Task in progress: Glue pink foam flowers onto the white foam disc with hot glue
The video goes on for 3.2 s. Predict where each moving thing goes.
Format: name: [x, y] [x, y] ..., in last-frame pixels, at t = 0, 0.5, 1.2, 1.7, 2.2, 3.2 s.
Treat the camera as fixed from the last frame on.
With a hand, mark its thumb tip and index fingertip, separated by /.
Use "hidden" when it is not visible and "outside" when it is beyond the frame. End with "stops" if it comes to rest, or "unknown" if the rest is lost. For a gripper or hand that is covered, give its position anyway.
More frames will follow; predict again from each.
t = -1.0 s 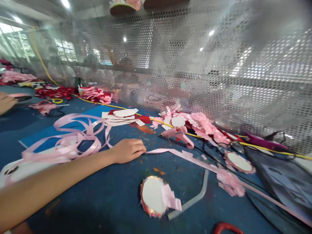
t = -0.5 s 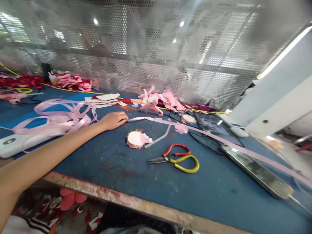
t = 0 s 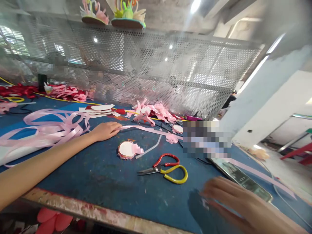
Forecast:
long pink satin ribbon: [134, 127] [151, 131] [160, 126] [157, 128] [166, 137] [165, 142]
scissors with red and yellow handles: [163, 170] [157, 169] [166, 150] [180, 150] [181, 154] [184, 156]
left hand: [120, 130]/[122, 128] [148, 126]/[147, 127] [167, 124]/[166, 126] [165, 125]/[172, 125] [174, 135]/[179, 132] [179, 139]/[173, 140]
right hand: [217, 208]/[201, 197] [175, 172]/[162, 159] [177, 158]/[181, 155] [182, 144]/[186, 162] [185, 144]/[187, 167] [198, 139]/[194, 170]

